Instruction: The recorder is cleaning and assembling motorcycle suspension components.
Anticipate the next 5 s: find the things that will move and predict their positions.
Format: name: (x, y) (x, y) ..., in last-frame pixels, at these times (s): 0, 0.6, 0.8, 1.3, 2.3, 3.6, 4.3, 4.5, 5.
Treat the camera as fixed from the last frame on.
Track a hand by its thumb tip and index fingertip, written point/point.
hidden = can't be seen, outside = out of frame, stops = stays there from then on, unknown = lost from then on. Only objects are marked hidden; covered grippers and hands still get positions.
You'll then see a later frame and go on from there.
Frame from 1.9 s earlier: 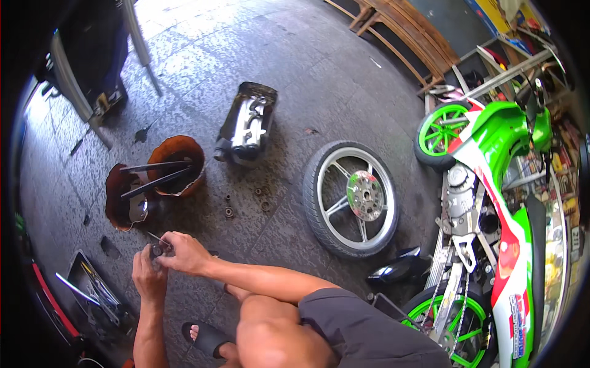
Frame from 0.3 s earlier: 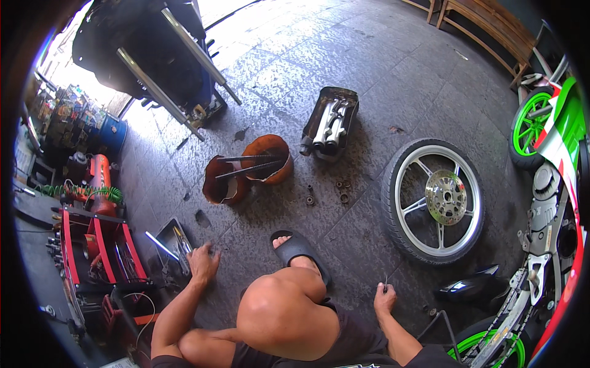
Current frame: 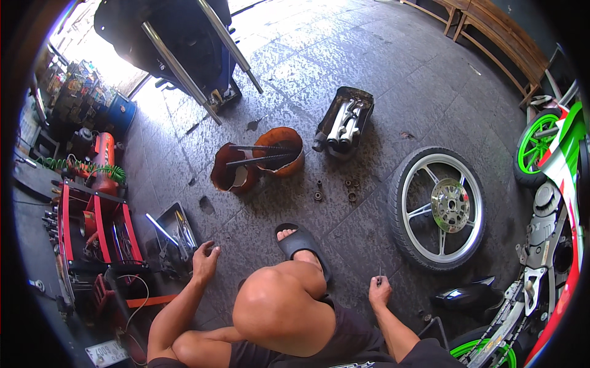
thin metal pick: (380, 273) (360, 254) (357, 250) (369, 194) (354, 180) hidden hidden hidden hidden
small dark ring-shaped fork part: (379, 282) (360, 262) (357, 257) (367, 202) (353, 187) (341, 192) (350, 183) (353, 141) hidden
left hand: (217, 249)/(214, 245) (198, 271)/(208, 277) (215, 270)/(224, 274) (207, 246)/(214, 246) (225, 259)/(231, 261) (228, 263)/(235, 267) (221, 268)/(222, 270) (217, 269)/(219, 272) (223, 270)/(226, 277)
right hand: (374, 277)/(376, 279) (354, 257)/(357, 258) (349, 253)/(353, 253) (363, 202)/(365, 201) (350, 186)/(354, 181) (338, 191)/(339, 186) (342, 178)/(347, 181) (346, 138)/(353, 138) (338, 131)/(353, 123)

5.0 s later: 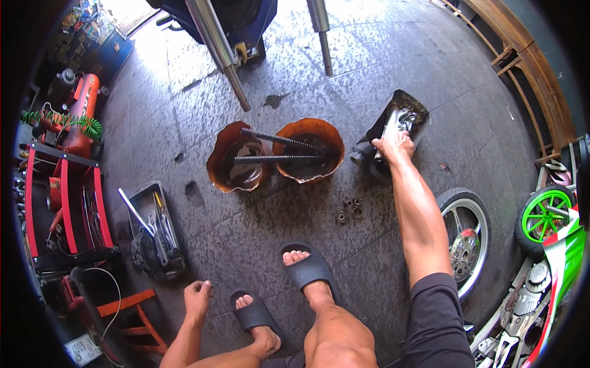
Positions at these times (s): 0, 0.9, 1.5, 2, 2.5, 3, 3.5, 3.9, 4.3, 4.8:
silver fork lower leg: (392, 127) (354, 218) (279, 235) (258, 226) (256, 222) (249, 226) stops
silver fork lower leg: (407, 122) (407, 122) (407, 122) (400, 141) (408, 138) (412, 135) (283, 246) (277, 246) (266, 256) (257, 259)
dark grey rag: (145, 252) (145, 252) (145, 252) (145, 252) (145, 252) (142, 248) (129, 278) (185, 339) (190, 329) (200, 314)
black rubber fork seal: hidden hidden hidden hidden hidden hidden (261, 262) (254, 261) (245, 264) (237, 270)
left hand: (207, 282)/(210, 288) (268, 283)/(272, 281) (275, 279)/(270, 271) (235, 256)/(235, 248) (234, 247)/(228, 235) (153, 250)/(133, 248) (128, 290)/(128, 292) (180, 353)/(181, 350) (190, 338)/(191, 334) (187, 318)/(197, 308)
right hand: (377, 141)/(395, 136) (358, 228)/(354, 230) (267, 249)/(279, 253) (393, 170)/(391, 157) (413, 157)/(399, 144) (411, 149)/(404, 129) (279, 268)/(283, 237) (267, 266)/(268, 243) (243, 272)/(249, 251) (193, 314)/(203, 313)

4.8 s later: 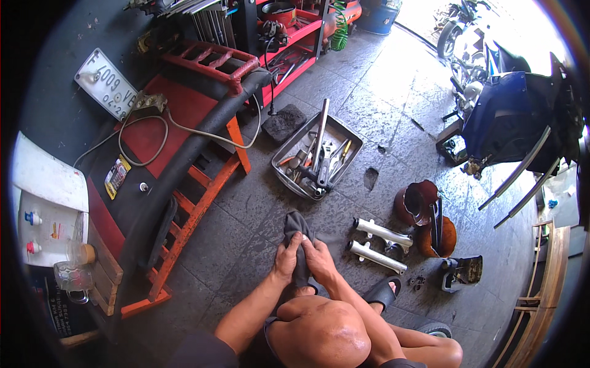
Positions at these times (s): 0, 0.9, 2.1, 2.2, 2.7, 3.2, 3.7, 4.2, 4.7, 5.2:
dark grey rag: (298, 239) (270, 245) (256, 207) (259, 203) (300, 146) (296, 157) stops
yellow-handled screwdriver: (347, 147) (347, 147) (349, 145) (348, 147) (330, 142) (291, 176) (282, 164) (295, 172) (358, 203) (364, 204)
ball-peen hammer with black grip: (312, 177) (312, 177) (312, 177) (312, 177) (312, 177) (312, 188) (315, 176) (385, 189) (418, 229) (412, 239)
left hand: (296, 232)/(304, 233) (254, 222)/(260, 231) (251, 191)/(250, 193) (258, 188)/(252, 191) (312, 145)/(295, 137) (299, 179)/(289, 172) (287, 166)/(283, 168) (303, 177)/(296, 173) (361, 211)/(359, 204) (365, 212)/(365, 205)
right hand: (304, 235)/(300, 241) (287, 254)/(292, 256) (347, 152)/(351, 152) (349, 151)/(353, 152) (326, 151)/(325, 150) (310, 182)/(315, 169) (328, 186)/(333, 181) (392, 211)/(387, 202) (409, 247)/(411, 242) (404, 256)/(406, 252)

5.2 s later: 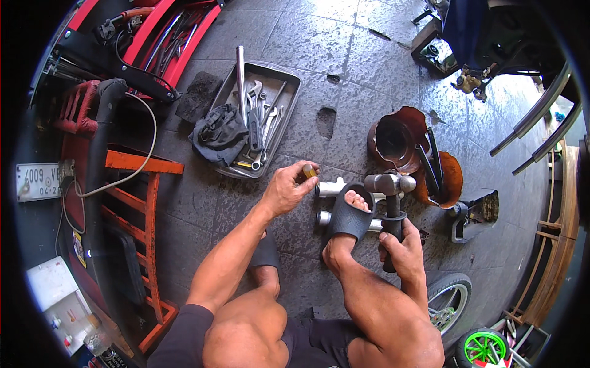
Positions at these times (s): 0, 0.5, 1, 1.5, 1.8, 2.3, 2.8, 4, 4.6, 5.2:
yellow-handled screwdriver: (309, 172) (319, 182) (316, 187) (316, 189) (320, 190) (331, 187) (324, 197) (329, 212) (340, 208) (327, 214)
ball-peen hammer with black grip: (392, 204) (382, 199) (335, 193) (331, 203) (347, 198) (364, 199) (387, 224) (367, 221) (384, 216) (368, 222)
left hand: (317, 179)/(316, 168) (320, 189)/(325, 176) (321, 198)/(325, 185) (321, 198)/(324, 188) (325, 198)/(326, 187) (329, 195)/(329, 187) (324, 209)/(327, 194) (329, 222)/(332, 211) (337, 217)/(337, 207) (325, 218)/(325, 209)
right hand: (381, 235)/(385, 225) (374, 228)/(377, 218) (351, 220)/(357, 206) (346, 228)/(355, 210) (354, 224)/(361, 213) (363, 222)/(369, 221) (382, 244)/(383, 249) (367, 243)/(373, 242) (378, 236)/(378, 242) (370, 238)/(369, 244)

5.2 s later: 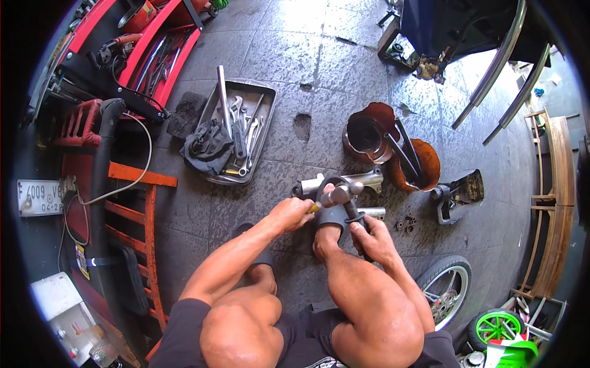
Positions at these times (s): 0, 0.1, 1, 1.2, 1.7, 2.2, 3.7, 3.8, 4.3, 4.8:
yellow-handled screwdriver: (313, 208) (304, 198) (226, 184) (212, 171) (218, 131) stops
ball-peen hammer with black grip: (349, 206) (358, 197) (262, 110) (263, 118) stops
small yellow and black screwdriver: (232, 171) (232, 171) (232, 171) (227, 170) (268, 163) (494, 286) (334, 198) (333, 200) (337, 199) (343, 187)
black rubber fork seal: (308, 216) (308, 216) (308, 216) (308, 216) (308, 216) (302, 203) (298, 201) (298, 202) (297, 194) (301, 185)
left hand: (312, 211)/(311, 203) (306, 204)/(304, 195) (228, 187)/(223, 183) (217, 175)/(211, 169) (247, 182)/(246, 177) (305, 214)/(302, 197) (304, 201)/(308, 194) (302, 204)/(309, 197) (286, 191)/(314, 186) (313, 199)/(310, 163)
right hand: (354, 222)/(355, 228) (357, 218)/(358, 227) (273, 120)/(272, 114) (246, 167)/(244, 161) (291, 166)/(298, 165) (487, 277)/(482, 267) (329, 224)/(329, 204) (333, 223)/(330, 208) (338, 209)/(320, 205) (340, 198)/(323, 192)

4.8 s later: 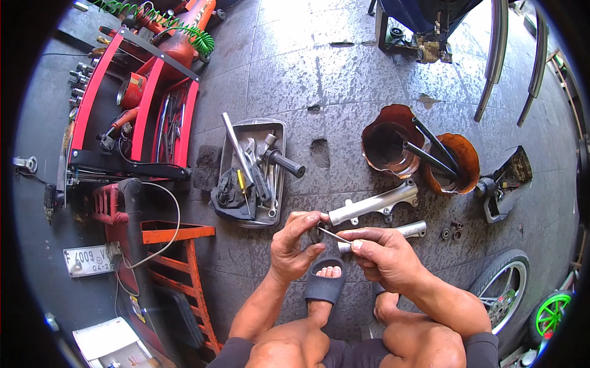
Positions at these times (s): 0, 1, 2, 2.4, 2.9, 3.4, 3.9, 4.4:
small yellow and black screwdriver: (345, 240) (380, 234) (451, 237) (362, 232) (354, 234) (364, 245) (364, 233) (395, 240)
black rubber fork seal: (314, 233) (364, 235) hidden hidden hidden hidden hidden hidden
black rubber fork seal: hidden hidden (325, 220) (326, 222) (337, 231) (338, 235) (336, 227) (344, 226)
left hand: (325, 248)/(316, 213) (368, 247)/(358, 223) (325, 231)/(322, 209) (329, 236)/(328, 206) (339, 248)/(341, 218) (338, 254)/(343, 217) (340, 234)/(334, 216) (353, 242)/(339, 211)
right hand: (353, 243)/(337, 237) (359, 249)/(365, 227) (458, 227)/(452, 221) (381, 246)/(375, 229) (372, 252)/(366, 235) (373, 246)/(359, 245) (374, 237)/(363, 233) (375, 251)/(378, 233)

